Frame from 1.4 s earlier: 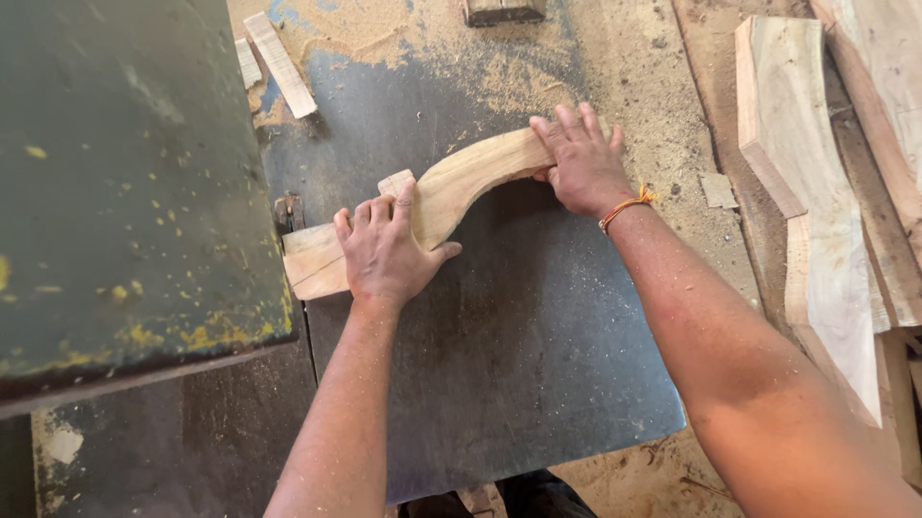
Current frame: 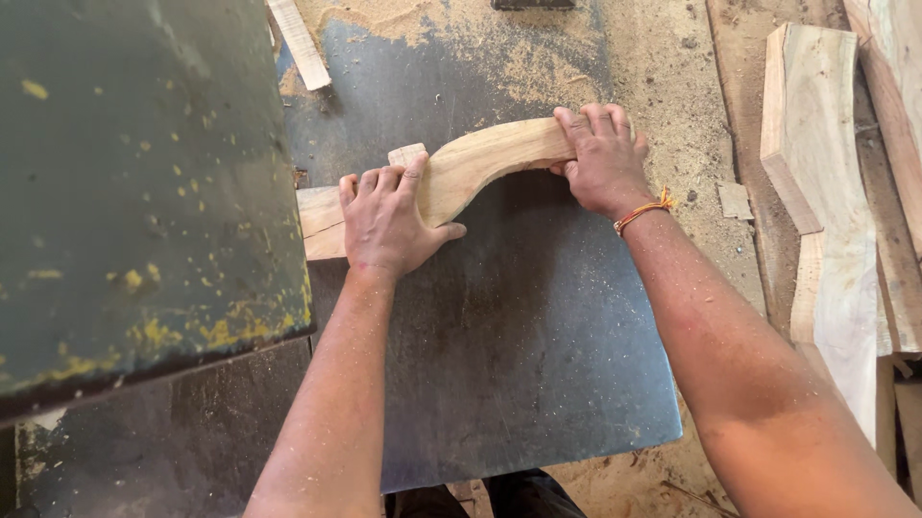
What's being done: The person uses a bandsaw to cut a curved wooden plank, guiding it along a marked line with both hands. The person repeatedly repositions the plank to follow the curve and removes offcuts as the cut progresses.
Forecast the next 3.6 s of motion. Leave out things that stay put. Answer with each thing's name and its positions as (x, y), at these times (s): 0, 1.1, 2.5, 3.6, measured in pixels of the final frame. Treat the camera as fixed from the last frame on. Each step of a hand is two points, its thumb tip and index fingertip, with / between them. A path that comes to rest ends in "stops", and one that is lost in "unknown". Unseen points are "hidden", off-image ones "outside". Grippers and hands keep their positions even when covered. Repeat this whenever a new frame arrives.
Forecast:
curved wooden plank: (454, 173) (451, 165) (480, 237) hidden
left hand: (463, 235)/(417, 153) (460, 225)/(417, 139) (494, 300)/(445, 211) outside
right hand: (561, 168)/(559, 113) (562, 158)/(559, 102) (591, 222)/(594, 168) (627, 384)/(669, 353)

